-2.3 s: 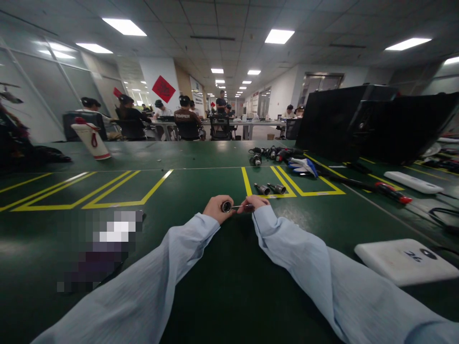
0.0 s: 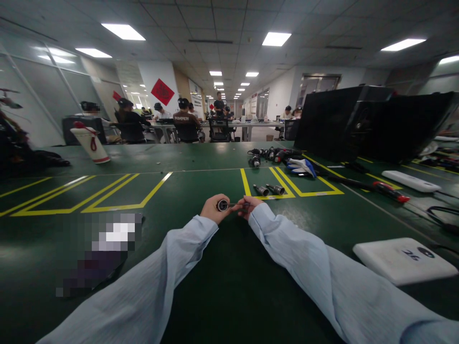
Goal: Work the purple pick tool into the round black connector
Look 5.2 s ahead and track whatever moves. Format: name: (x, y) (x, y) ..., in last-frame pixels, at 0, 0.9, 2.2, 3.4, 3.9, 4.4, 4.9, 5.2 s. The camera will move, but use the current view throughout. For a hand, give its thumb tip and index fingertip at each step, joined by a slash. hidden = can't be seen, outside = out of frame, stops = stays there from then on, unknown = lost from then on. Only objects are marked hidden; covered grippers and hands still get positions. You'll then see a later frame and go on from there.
round black metal connector: (222, 205) (224, 207) (224, 207) (226, 208) (224, 220) (222, 233) (220, 249) (221, 249)
purple-handled pick tool: (241, 205) (243, 208) (243, 209) (253, 203) (252, 203) (256, 212) (256, 222) (255, 223)
left hand: (231, 209)/(228, 207) (232, 212)/(230, 210) (233, 212)/(230, 210) (238, 211)/(231, 211) (245, 252)/(239, 254) (248, 257)/(235, 247) (222, 255)/(223, 247) (225, 256)/(223, 241)
right hand: (242, 197)/(240, 203) (242, 199)/(240, 206) (244, 198)/(241, 205) (257, 189)/(259, 202) (253, 190)/(253, 200) (250, 210)/(251, 210) (242, 221)/(249, 231) (241, 225)/(248, 235)

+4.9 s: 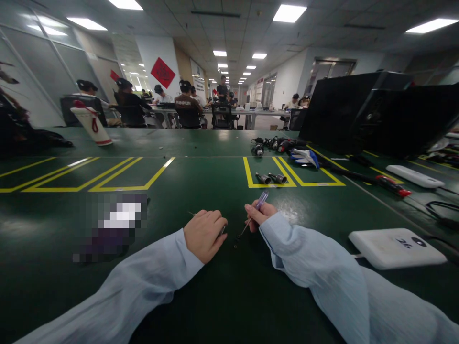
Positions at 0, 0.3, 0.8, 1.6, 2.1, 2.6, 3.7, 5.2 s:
round black metal connector: (222, 229) (222, 229) (220, 217) (218, 215) (219, 216) (219, 218) stops
purple-handled pick tool: (257, 206) (256, 207) (260, 206) (259, 222) (256, 221) (249, 230) (246, 237) (264, 221)
left hand: (223, 235)/(224, 228) (226, 236)/(224, 222) (225, 222)/(226, 208) (222, 221)/(222, 205) (223, 223)/(223, 207) (223, 225)/(223, 208) (224, 224)/(224, 208) (223, 222)/(223, 213)
right hand: (244, 204)/(250, 215) (242, 208)/(249, 218) (248, 206)/(252, 213) (240, 219)/(239, 223) (237, 223)/(240, 233) (229, 234)/(231, 240) (226, 244)/(229, 252) (241, 220)/(242, 232)

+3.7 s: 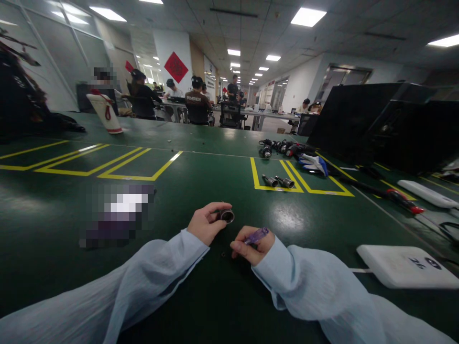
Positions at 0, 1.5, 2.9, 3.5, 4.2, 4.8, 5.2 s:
round black metal connector: (227, 217) (225, 220) (227, 216) (227, 220) (232, 227) (225, 215) (225, 215)
purple-handled pick tool: (253, 238) (274, 224) (270, 220) (262, 222) (264, 221) (260, 220) (267, 225)
left hand: (231, 223)/(231, 207) (230, 220)/(230, 212) (230, 222)/(231, 205) (230, 225)/(231, 209) (236, 235)/(238, 219) (229, 220)/(228, 206) (228, 219)/(228, 204)
right hand: (233, 243)/(235, 251) (250, 220)/(249, 233) (253, 213)/(250, 220) (242, 220)/(243, 231) (245, 220)/(245, 231) (240, 223)/(244, 235) (248, 218)/(242, 223)

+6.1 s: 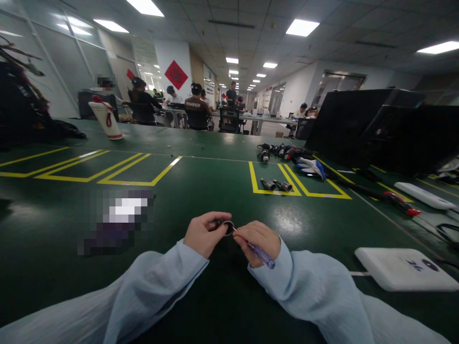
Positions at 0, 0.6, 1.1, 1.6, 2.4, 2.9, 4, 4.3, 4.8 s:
round black metal connector: (227, 227) (228, 229) (228, 230) (228, 231) (228, 231) (227, 231) (232, 239) (231, 238) (227, 225)
purple-handled pick tool: (258, 251) (257, 257) (258, 258) (256, 263) (256, 267) (260, 262) (263, 223) (261, 227) (269, 220)
left hand: (231, 226)/(231, 217) (232, 228)/(234, 218) (231, 227)/(234, 218) (230, 229)/(235, 220) (231, 228)/(234, 221) (231, 228)/(233, 220) (235, 240)/(238, 229) (233, 239)/(237, 228) (230, 229)/(226, 216)
right hand: (238, 240)/(232, 239) (237, 243)/(233, 242) (238, 242)/(233, 242) (236, 244)/(231, 245) (237, 247)/(232, 248) (239, 244)/(234, 247) (244, 224)/(247, 237) (243, 229)/(245, 241) (253, 215)/(250, 224)

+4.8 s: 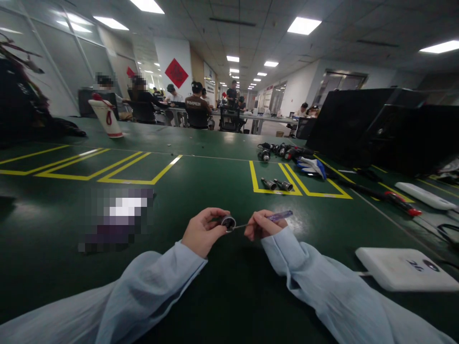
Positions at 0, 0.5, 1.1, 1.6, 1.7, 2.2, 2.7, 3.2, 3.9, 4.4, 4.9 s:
round black metal connector: (228, 224) (230, 226) (229, 229) (225, 217) (221, 209) (217, 189) (218, 190) (227, 213) (232, 223) (234, 226) (233, 230)
purple-handled pick tool: (270, 219) (264, 241) (260, 261) (266, 249) (264, 230) (242, 198) (236, 198) (255, 224) (270, 233) (265, 254) (259, 268)
left hand: (231, 228)/(227, 215) (232, 229)/(230, 218) (228, 228)/(232, 222) (227, 221)/(228, 208) (224, 214)/(223, 200) (217, 192)/(218, 183) (220, 192)/(219, 183) (228, 221)/(227, 206) (234, 231)/(226, 216) (233, 232)/(232, 218) (232, 232)/(232, 225)
right hand: (254, 214)/(251, 224) (242, 231)/(236, 235) (239, 246)/(230, 246) (244, 233)/(239, 235) (246, 220)/(242, 222) (234, 193)/(231, 193) (227, 193)/(227, 195) (239, 218)/(237, 220) (254, 229)/(253, 233) (250, 246)/(246, 249) (246, 256)/(241, 257)

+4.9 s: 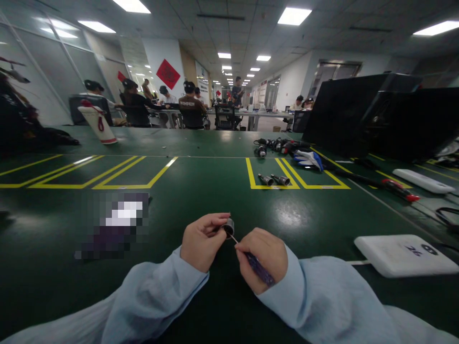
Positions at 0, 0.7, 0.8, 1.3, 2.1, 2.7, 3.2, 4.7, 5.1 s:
round black metal connector: (229, 228) (229, 226) (229, 225) (228, 226) (229, 229) (228, 226) (201, 190) (216, 192) (215, 192)
purple-handled pick tool: (255, 265) (260, 252) (262, 251) (262, 248) (258, 255) (254, 261) (256, 207) (230, 197) (233, 196)
left hand: (227, 231)/(227, 224) (228, 231)/(230, 223) (228, 231)/(230, 222) (228, 230)/(229, 219) (227, 231)/(231, 226) (225, 228)/(228, 223) (207, 195)/(203, 181) (221, 198)/(219, 197) (222, 196)/(219, 195)
right hand: (242, 254)/(236, 256) (248, 246)/(243, 252) (248, 246)/(244, 251) (248, 241)/(243, 245) (244, 249)/(239, 252) (242, 253)/(234, 253) (241, 202)/(239, 203) (226, 196)/(224, 199) (230, 192)/(229, 194)

